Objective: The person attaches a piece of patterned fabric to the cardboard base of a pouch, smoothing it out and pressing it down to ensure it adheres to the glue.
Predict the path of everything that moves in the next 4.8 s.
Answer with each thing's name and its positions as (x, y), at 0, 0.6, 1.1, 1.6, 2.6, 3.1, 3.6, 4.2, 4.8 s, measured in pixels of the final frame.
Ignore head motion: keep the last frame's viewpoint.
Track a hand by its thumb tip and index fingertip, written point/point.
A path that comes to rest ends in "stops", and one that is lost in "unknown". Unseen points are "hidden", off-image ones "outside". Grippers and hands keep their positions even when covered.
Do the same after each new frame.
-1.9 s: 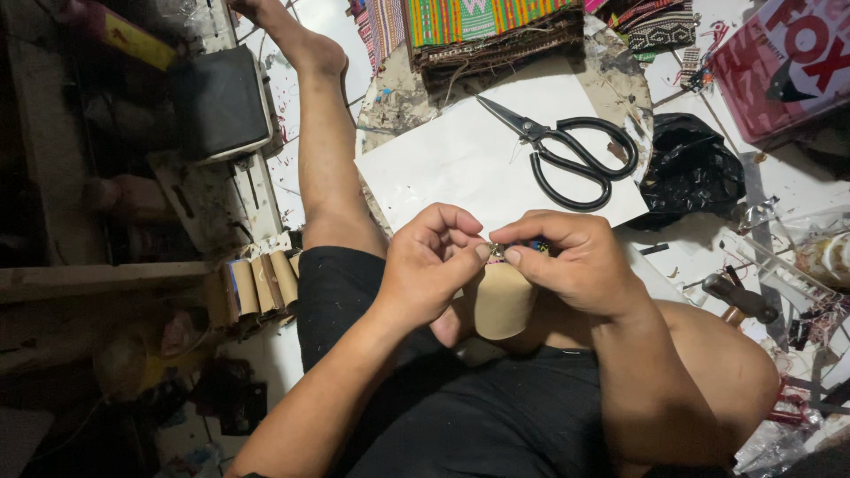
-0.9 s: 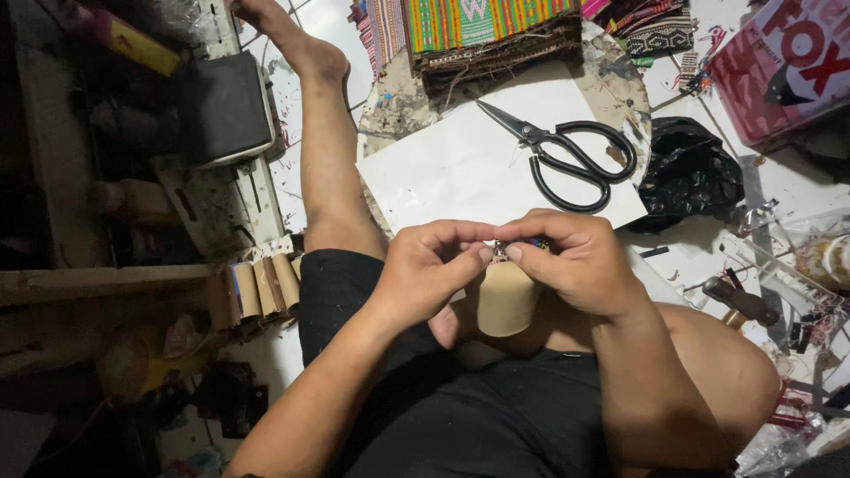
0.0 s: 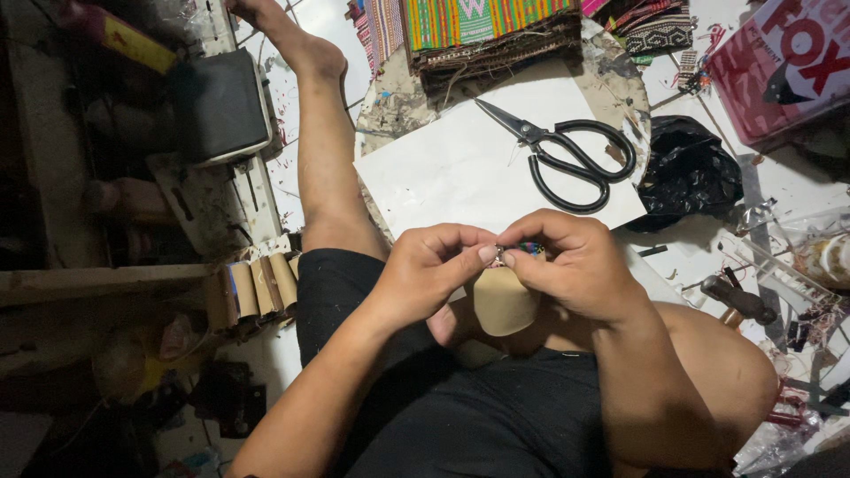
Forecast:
tan-backed patterned fabric zipper pouch: (505, 293) (505, 293) (509, 294) (505, 289) (504, 285) (499, 282) (486, 296) stops
left hand: (492, 254)/(497, 245) (490, 244)/(494, 240) (486, 249)/(482, 222) (484, 237)/(478, 219) (477, 253)/(475, 222) (478, 247)/(474, 224) (481, 238)/(476, 219) stops
right hand: (508, 257)/(502, 240) (504, 263)/(496, 240) (506, 256)/(494, 232) (501, 259)/(497, 232) (504, 254)/(500, 229) (503, 243)/(493, 225) (501, 245)/(500, 221) (496, 248)/(493, 225) (497, 252)/(492, 230)

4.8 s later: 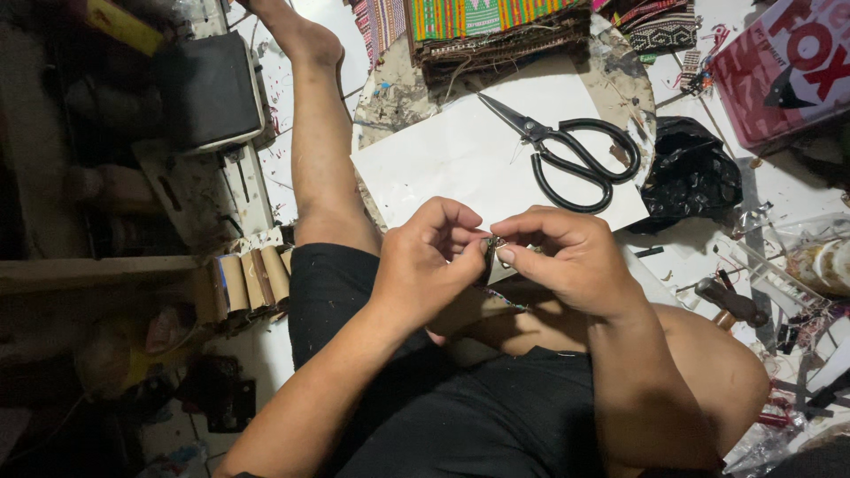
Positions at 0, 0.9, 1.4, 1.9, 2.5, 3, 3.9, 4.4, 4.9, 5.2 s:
tan-backed patterned fabric zipper pouch: (483, 295) (485, 299) (476, 293) (392, 258) (434, 251) (463, 299) (477, 290) (480, 299) stops
left hand: (483, 243)/(475, 224) (482, 243)/(477, 217) (474, 231)/(479, 218) (387, 183)/(384, 162) (366, 213)/(359, 194) (472, 271)/(474, 260) (465, 252)/(466, 237) (470, 263)/(473, 248) (469, 272)/(476, 259) (471, 277)/(478, 265)
right hand: (498, 255)/(494, 232) (500, 252)/(497, 229) (502, 253)/(503, 219) (458, 348)/(457, 258) (489, 262)/(483, 242) (495, 255)/(496, 215) (485, 255)/(480, 237) (493, 271)/(495, 226) (489, 278)/(488, 233) (492, 279)/(489, 239)

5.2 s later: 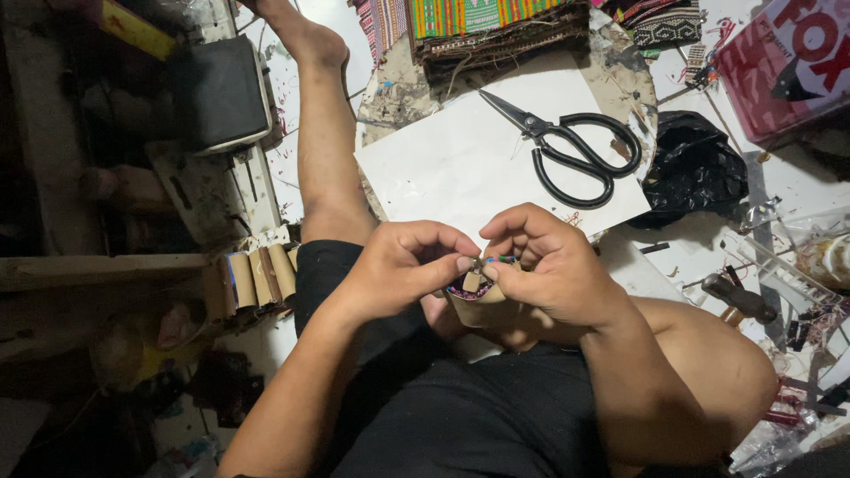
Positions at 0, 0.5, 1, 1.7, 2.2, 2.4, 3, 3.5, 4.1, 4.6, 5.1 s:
tan-backed patterned fabric zipper pouch: (481, 296) (482, 298) (482, 300) (486, 296) (487, 296) (487, 296) (488, 299) (487, 296) (489, 284) (505, 270) (494, 270)
left hand: (471, 269)/(478, 257) (466, 264)/(479, 250) (462, 268)/(475, 231) (468, 256)/(477, 231) (467, 255)/(478, 248) (469, 253)/(481, 246) (466, 257)/(459, 222) (474, 262)/(452, 244) (471, 255)/(483, 249) (491, 271)/(479, 223) (477, 251)/(486, 232)
right hand: (492, 271)/(489, 232) (490, 272)/(488, 242) (485, 267)/(471, 252) (495, 265)/(485, 247) (498, 260)/(496, 238) (496, 256)/(495, 238) (489, 258)/(478, 242) (494, 263)/(481, 258) (501, 256)/(500, 230) (512, 239)/(515, 217) (507, 243)/(501, 224)

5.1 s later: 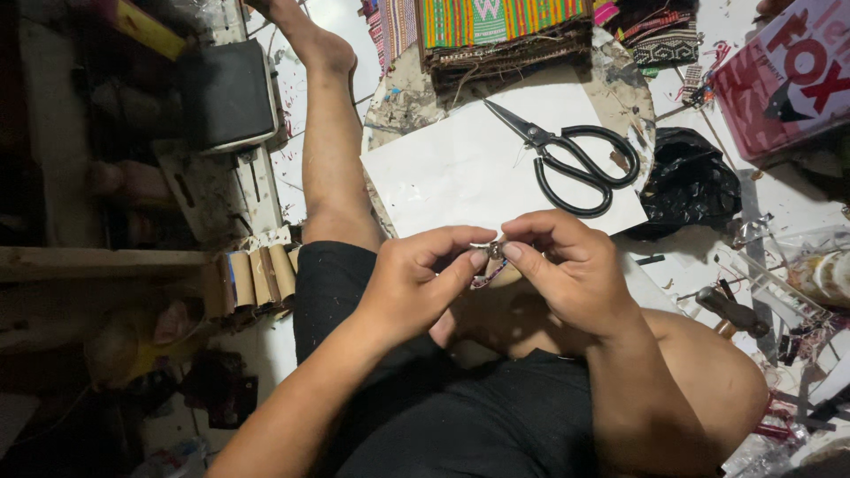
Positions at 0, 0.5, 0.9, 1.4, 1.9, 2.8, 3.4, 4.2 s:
tan-backed patterned fabric zipper pouch: (497, 272) (498, 276) (496, 268) (499, 291) (493, 274) (488, 263) (498, 274) (494, 277)
left hand: (481, 252)/(490, 234) (485, 263)/(496, 250) (478, 250)/(493, 236) (486, 264)/(474, 278) (485, 257)/(456, 286) (471, 234)/(470, 233) (485, 243)/(488, 244) (488, 243)/(487, 247)
right hand: (510, 246)/(505, 227) (514, 252)/(518, 239) (514, 244)/(508, 214) (497, 275)/(495, 260) (485, 268)/(488, 246) (497, 259)/(490, 234) (505, 251)/(495, 249) (502, 249)/(490, 254)

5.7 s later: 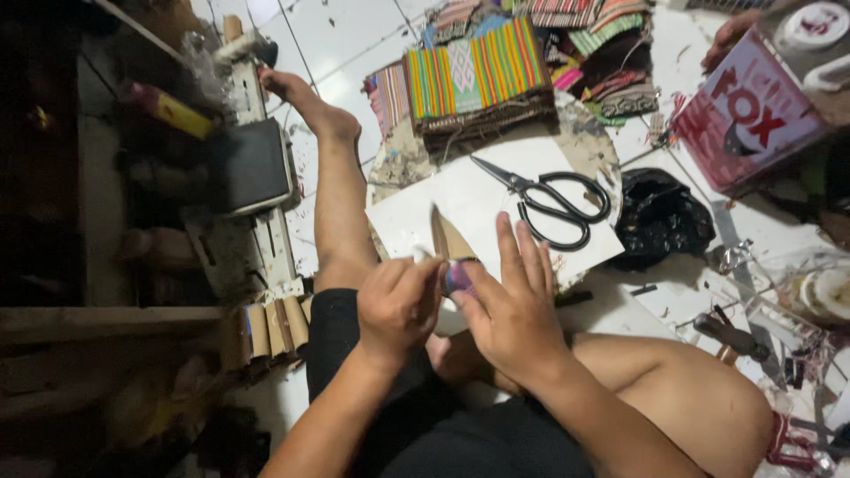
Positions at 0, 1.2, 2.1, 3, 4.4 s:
tan-backed patterned fabric zipper pouch: (454, 259) (463, 247) (480, 259) (450, 283) (472, 254)
left hand: (439, 270)/(441, 260) (455, 266)/(456, 268) (389, 260)/(407, 247) (463, 304)/(420, 282) (418, 268)/(421, 245)
right hand: (458, 287)/(465, 266) (471, 273)/(475, 289) (499, 278)/(491, 246) (474, 280)/(469, 278) (506, 255)/(512, 235)

